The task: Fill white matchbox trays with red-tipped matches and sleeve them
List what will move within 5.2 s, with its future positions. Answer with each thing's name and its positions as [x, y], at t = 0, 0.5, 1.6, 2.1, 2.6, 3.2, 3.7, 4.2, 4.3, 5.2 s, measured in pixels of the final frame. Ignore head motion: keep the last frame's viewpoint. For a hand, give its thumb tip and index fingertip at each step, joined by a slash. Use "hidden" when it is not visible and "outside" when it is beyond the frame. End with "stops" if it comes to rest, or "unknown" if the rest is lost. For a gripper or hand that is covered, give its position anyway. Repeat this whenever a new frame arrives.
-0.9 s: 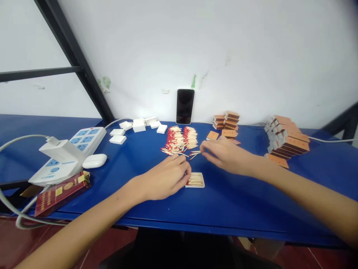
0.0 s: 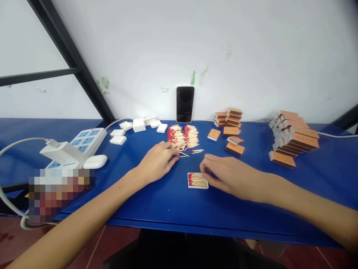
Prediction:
few red-tipped matches: [197, 151] [197, 151] [198, 151] [201, 157] [205, 164] [198, 180] [196, 180] [197, 180] hidden hidden
left hand: [177, 157]/[177, 159] [172, 155]/[173, 156] [182, 160]/[182, 164] [201, 186]/[200, 184] [169, 149]/[169, 148] [165, 154]/[165, 151] [167, 156]/[167, 158] [166, 155]/[169, 156] [165, 155]/[167, 156] [163, 161]/[161, 165]
right hand: [205, 173]/[208, 177] [204, 171]/[206, 175] [203, 152]/[201, 150] [207, 156]/[209, 160] [213, 166]/[217, 169] [204, 182]/[208, 185] [199, 182]/[204, 185] [200, 181]/[206, 184] [202, 178]/[207, 182] [203, 177]/[208, 179]

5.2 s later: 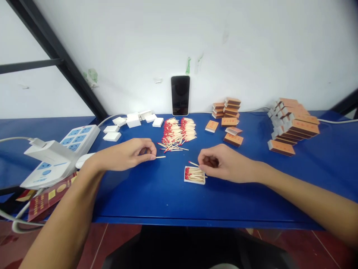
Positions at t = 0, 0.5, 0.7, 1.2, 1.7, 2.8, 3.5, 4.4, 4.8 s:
white matchbox tray: [195, 175] [195, 174] [194, 174] [184, 175] stops
left hand: [159, 156]/[157, 160] [167, 145]/[161, 148] [167, 149]/[162, 149] [163, 150]/[162, 153] [172, 157]/[170, 162] [168, 150]/[169, 151] [176, 167]/[175, 172] [153, 153]/[154, 156] [158, 153]/[158, 144]
right hand: [201, 169]/[206, 171] [204, 177]/[194, 164] [202, 177]/[191, 169] [193, 181]/[195, 177] [187, 147]/[188, 150] [189, 168]/[191, 171] [174, 148]/[175, 150] [166, 145]/[168, 148] [168, 145]/[168, 152]

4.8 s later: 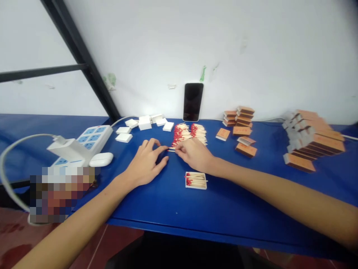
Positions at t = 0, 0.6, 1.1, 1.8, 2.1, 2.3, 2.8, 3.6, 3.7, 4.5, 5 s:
white matchbox tray: [196, 180] [196, 180] [197, 179] [199, 180] [199, 176] [199, 176] [196, 176] [233, 185] [293, 162] hidden hidden
white matchbox tray: [124, 137] [124, 137] [124, 137] [124, 137] [124, 137] [124, 137] [124, 137] [124, 137] [124, 137] [158, 162] [188, 178]
orange matchbox sleeve: [246, 150] [246, 150] [246, 150] [246, 150] [238, 157] [232, 162] [215, 178] [245, 186] [312, 164] [307, 154] [308, 155]
orange matchbox sleeve: [246, 140] [246, 140] [246, 140] [246, 140] [252, 139] [239, 152] [216, 157] stops
left hand: [170, 157]/[170, 148] [178, 158]/[177, 160] [193, 188]/[197, 171] [192, 188]/[199, 176] [190, 184]/[203, 178] [191, 184]/[203, 174] [194, 187]/[195, 174] [187, 174]/[189, 160] [163, 146]/[164, 137] [158, 172]/[166, 166] [191, 180]/[201, 178]
right hand: [180, 150]/[180, 157] [189, 157]/[191, 161] [202, 175]/[203, 179] [206, 173]/[200, 170] [243, 159]/[240, 151] [243, 173]/[232, 164] [216, 184]/[207, 179] [252, 193]/[240, 183] [301, 178]/[295, 166] [306, 165]/[301, 152] [227, 172]/[211, 160]

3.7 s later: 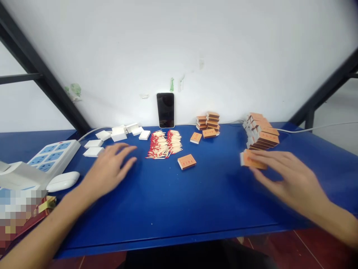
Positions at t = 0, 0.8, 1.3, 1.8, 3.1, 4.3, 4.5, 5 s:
white matchbox tray: [93, 152] [130, 175] [162, 187] [174, 190] stops
orange matchbox sleeve: [253, 159] [256, 150] stops
small bunch of red-tipped matches: hidden hidden hidden hidden [176, 153] [181, 169] stops
small bunch of red-tipped matches: hidden hidden hidden hidden [167, 161] [158, 173] [159, 171] [154, 174]
left hand: [136, 158]/[138, 149] [131, 186]/[140, 179] [163, 189]/[173, 185] [167, 164]/[172, 162] [166, 163]/[168, 166] [154, 175]/[157, 174] [156, 173]/[156, 175] [150, 177]/[154, 177]
right hand: [251, 171]/[245, 162] [257, 159]/[253, 149] [197, 176]/[183, 166] [185, 155]/[178, 149] [177, 152]/[174, 155] [186, 169]/[184, 171] [185, 167]/[187, 169] [187, 169]/[187, 170]

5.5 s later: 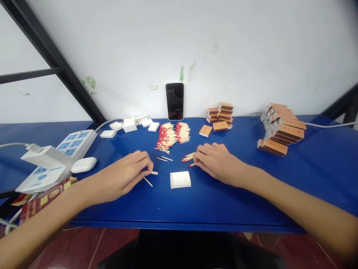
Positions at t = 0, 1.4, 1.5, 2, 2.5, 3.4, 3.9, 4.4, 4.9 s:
small bunch of red-tipped matches: [153, 173] [179, 174] [181, 175] [179, 178] [182, 180] [182, 180] [182, 180] hidden hidden
left hand: [150, 173]/[151, 177] [181, 175]/[179, 182] [183, 177]/[180, 179] [179, 186]/[177, 178] [162, 159]/[164, 159] [168, 160]/[167, 157] [164, 157]/[164, 160] [167, 159]/[167, 164] [182, 180]/[182, 184]
right hand: [196, 161]/[198, 163] [196, 166]/[198, 171] [191, 168]/[194, 174] [184, 176]/[187, 181] [194, 160]/[190, 161] [195, 156]/[197, 158] [193, 157]/[193, 158] [189, 177]/[191, 182] [183, 183]/[189, 185]

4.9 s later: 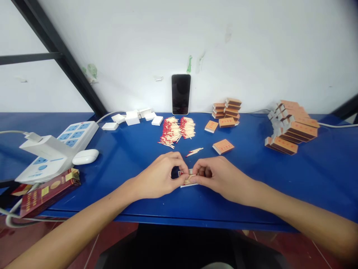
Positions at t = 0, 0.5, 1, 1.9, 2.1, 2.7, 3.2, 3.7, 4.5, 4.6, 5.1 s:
white matchbox tray: [189, 179] [191, 180] [190, 178] [190, 178] [190, 178] [188, 181] [186, 180] [182, 178] stops
small bunch of red-tipped matches: [195, 152] [195, 152] [195, 158] [194, 162] [192, 168] [184, 180] [180, 182] [176, 179] hidden hidden hidden
few red-tipped matches: hidden hidden [171, 145] [171, 146] [171, 150] [170, 155] [168, 155] [167, 157] [162, 150] stops
left hand: [188, 176]/[188, 179] [189, 177]/[190, 182] [169, 150]/[170, 150] [167, 147]/[170, 146] [168, 148]/[170, 151] [167, 152]/[167, 156] [166, 152]/[167, 155] [164, 156]/[165, 157] [159, 149]/[158, 153] [160, 151]/[158, 154] [163, 154]/[160, 159]
right hand: [189, 178]/[195, 181] [191, 163]/[195, 162] [200, 155]/[202, 159] [202, 162]/[207, 167] [198, 172]/[204, 174] [194, 177]/[199, 185] [189, 178]/[192, 178] [187, 180]/[191, 183] [187, 158]/[188, 162] [191, 163]/[192, 166] [198, 170]/[197, 174]

